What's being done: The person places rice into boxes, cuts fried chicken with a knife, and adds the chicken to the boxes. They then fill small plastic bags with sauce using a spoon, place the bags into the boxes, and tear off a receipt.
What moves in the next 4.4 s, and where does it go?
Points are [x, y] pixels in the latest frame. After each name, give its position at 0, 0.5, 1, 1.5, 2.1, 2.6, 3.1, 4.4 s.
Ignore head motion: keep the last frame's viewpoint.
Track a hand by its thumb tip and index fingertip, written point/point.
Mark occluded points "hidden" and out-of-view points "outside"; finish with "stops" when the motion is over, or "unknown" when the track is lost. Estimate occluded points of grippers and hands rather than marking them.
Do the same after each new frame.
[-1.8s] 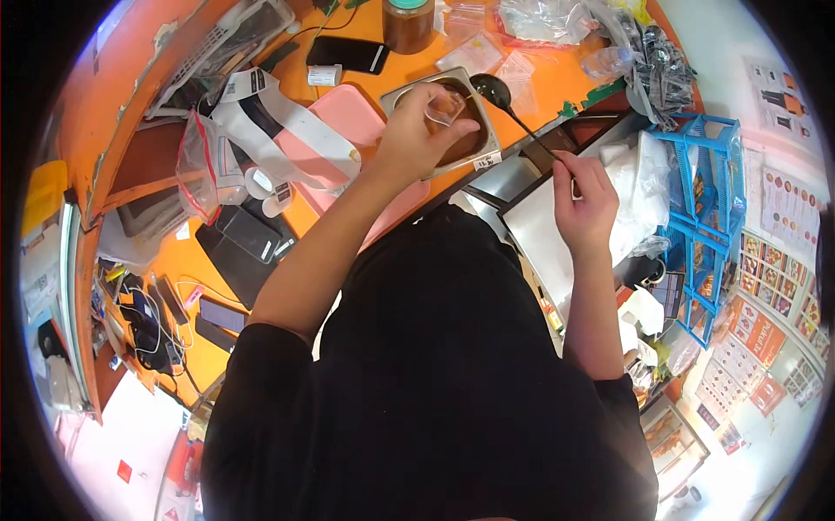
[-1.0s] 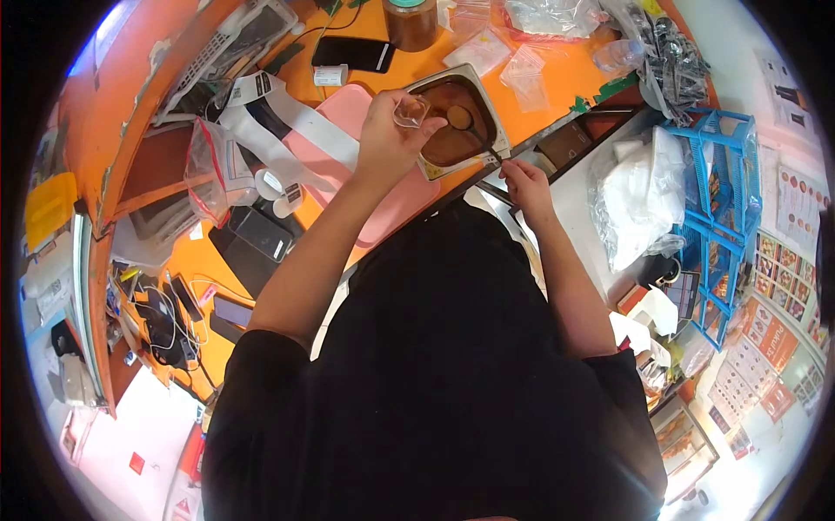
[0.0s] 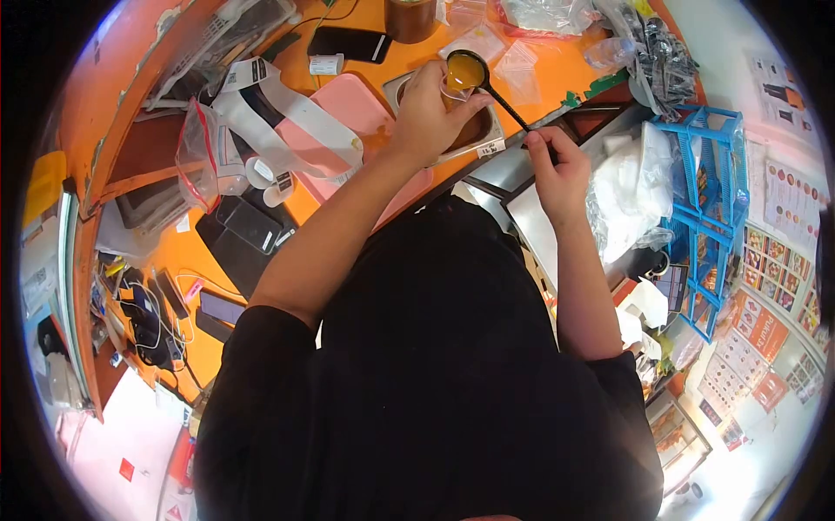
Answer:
black sauce ladle: [497, 98] [493, 99] [471, 108] [453, 117] stops
small clear sauce bag: [455, 86] [446, 84] [450, 96] [468, 72] [560, 226] [582, 432] [609, 445] [665, 357]
left hand: [489, 101]/[452, 77] [482, 98]/[446, 74] [476, 106]/[440, 78] [492, 86]/[454, 54] [546, 197]/[556, 187] [587, 421]/[590, 421] [612, 442]/[615, 442] [618, 333]/[626, 331]
right hand: [531, 132]/[530, 136] [537, 132]/[543, 129] [487, 112]/[495, 95] [500, 67]/[501, 61] [595, 236]/[596, 226] [586, 437]/[588, 438] [610, 442]/[611, 445] [661, 362]/[665, 360]

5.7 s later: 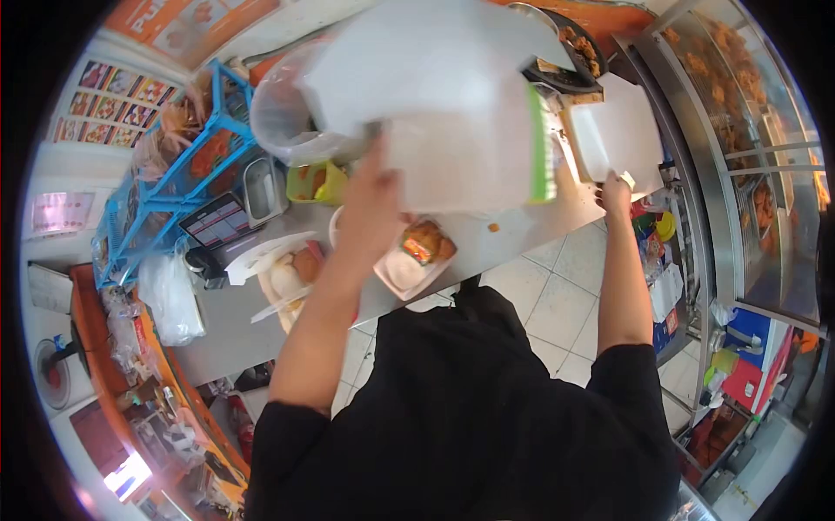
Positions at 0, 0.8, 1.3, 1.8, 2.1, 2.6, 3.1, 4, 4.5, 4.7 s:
white takeaway box with green side: [450, 143] [494, 222] hidden hidden hidden hidden hidden hidden hidden hidden
white takeaway box with yellow side: [608, 137] [558, 184] hidden hidden hidden hidden hidden hidden hidden hidden
left hand: [397, 173]/[384, 134] [294, 415]/[299, 398] outside [316, 464]/[327, 465] [285, 473]/[298, 465] [193, 492]/[192, 488] outside outside outside outside
right hand: [609, 165]/[601, 174] [443, 332]/[448, 324] [243, 442]/[245, 437] [187, 442]/[183, 440] [192, 438]/[187, 437] [174, 460]/[174, 458] [165, 437]/[168, 431] [170, 442]/[171, 441] stops

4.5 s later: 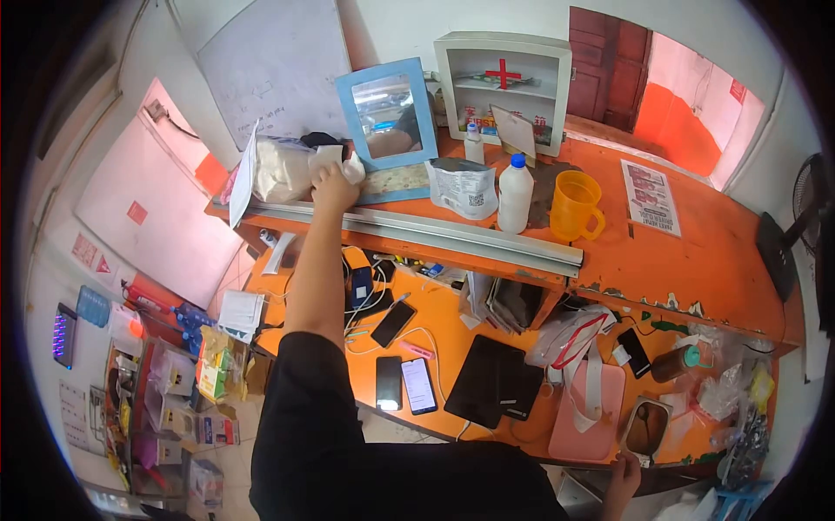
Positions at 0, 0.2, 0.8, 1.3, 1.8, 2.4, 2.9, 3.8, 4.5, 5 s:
white paper tissues: [337, 164] [337, 170] [555, 383] [528, 415] [584, 466] [607, 403] [573, 455] [585, 451] [571, 449] [602, 440]
long receipt strip: [586, 391] [586, 391] [586, 391] [586, 391] [586, 391] [586, 384] [585, 372] [586, 364] [583, 368] [587, 360]
left hand: [360, 175]/[339, 167] [348, 183]/[337, 175] [528, 434]/[546, 411] [517, 411]/[529, 384] [573, 437]/[586, 415] [561, 415]/[568, 405] [559, 415]/[572, 403] [565, 407]/[575, 396] [563, 408]/[578, 391] [568, 422]/[583, 400]
right hand: [623, 456]/[621, 452] [624, 461]/[623, 457] [569, 396]/[573, 379] [526, 435]/[522, 414] [589, 467]/[588, 460] [597, 419]/[602, 403] [572, 468]/[572, 450] [580, 464]/[583, 447] [570, 467]/[577, 448] [605, 449]/[608, 432]

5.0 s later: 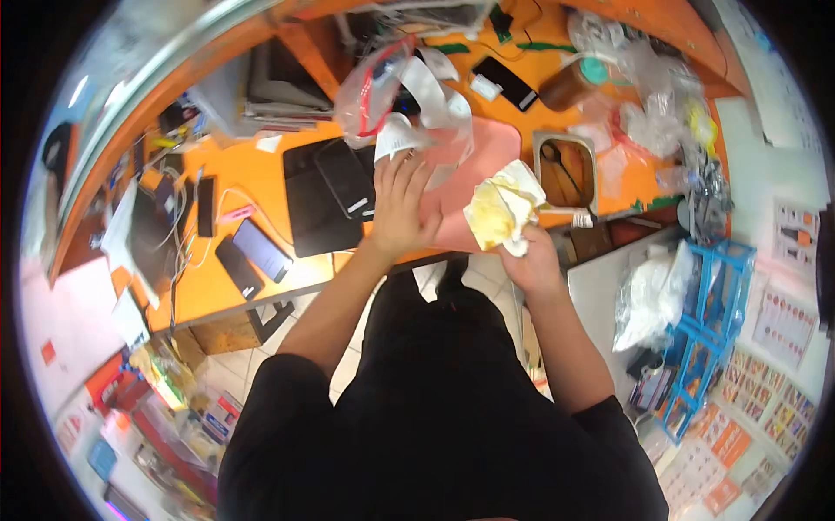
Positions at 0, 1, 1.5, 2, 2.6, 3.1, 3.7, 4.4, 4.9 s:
white paper tissues: [504, 207] [363, 301] [630, 192] hidden hidden hidden hidden hidden hidden
long receipt strip: [428, 107] [428, 168] [428, 168] [428, 168] [444, 152] [361, 173] [411, 168] [434, 160] [443, 159]
left hand: [434, 200]/[433, 161] [372, 309]/[299, 263] [337, 297]/[340, 295] [394, 346]/[402, 347] [437, 125]/[428, 110] [323, 133]/[323, 117] [334, 149]/[334, 132] [411, 98]/[403, 98] [398, 99]/[394, 108]
right hand: [513, 218]/[508, 193] [341, 284]/[339, 286] [638, 178]/[633, 172] [600, 31]/[598, 32] [665, 90]/[662, 88] [419, 126]/[400, 99] [396, 105]/[391, 99] [417, 100]/[410, 101] [415, 95]/[412, 94]

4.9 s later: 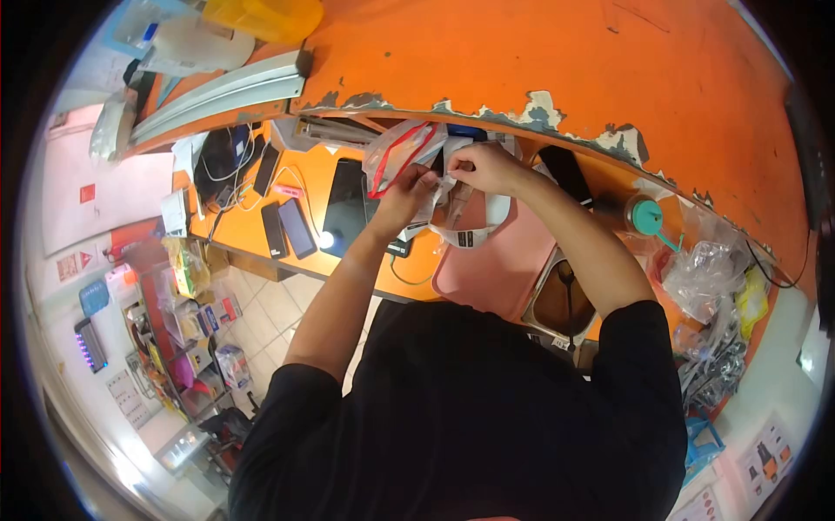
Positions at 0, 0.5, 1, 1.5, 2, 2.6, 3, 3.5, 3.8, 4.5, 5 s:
long receipt strip: [467, 232] [452, 232] [412, 225] [335, 259] [381, 318] [344, 339] [359, 345] [408, 341] [433, 283] [354, 282] [314, 224]
left hand: [435, 172]/[434, 175] [390, 241]/[390, 236] [333, 232]/[335, 227] [265, 263]/[270, 252] [253, 261]/[257, 251] [284, 323]/[283, 328] [305, 334]/[312, 321] [291, 315]/[304, 313] [307, 278]/[314, 279] [294, 331]/[303, 319] [240, 229]/[250, 220]
right hand: [455, 171]/[456, 168] [458, 191]/[443, 181] [437, 199]/[429, 168] [321, 296]/[327, 286] [497, 433]/[507, 432] [315, 354]/[323, 327] [320, 377]/[335, 368] [492, 451]/[505, 443] [538, 405]/[560, 388] [380, 297]/[359, 286] [288, 244]/[291, 241]

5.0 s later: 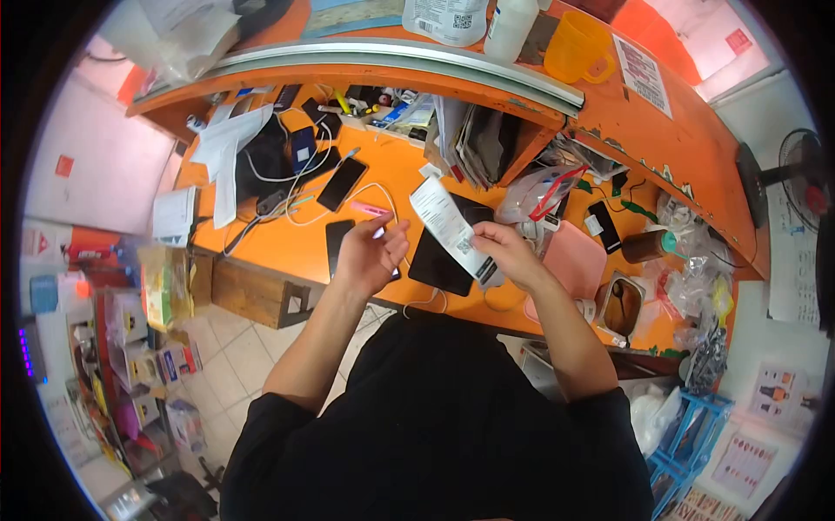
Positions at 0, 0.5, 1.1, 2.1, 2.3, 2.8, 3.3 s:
long receipt strip: [454, 234] [454, 254] [531, 274] outside outside outside outside
short torn receipt: hidden hidden [457, 276] outside outside outside outside
left hand: [378, 218]/[389, 212] [437, 236]/[440, 232] [490, 249]/[490, 253] outside outside outside outside
right hand: [469, 238]/[464, 237] [461, 243]/[463, 241] [498, 263]/[499, 265] outside outside outside outside

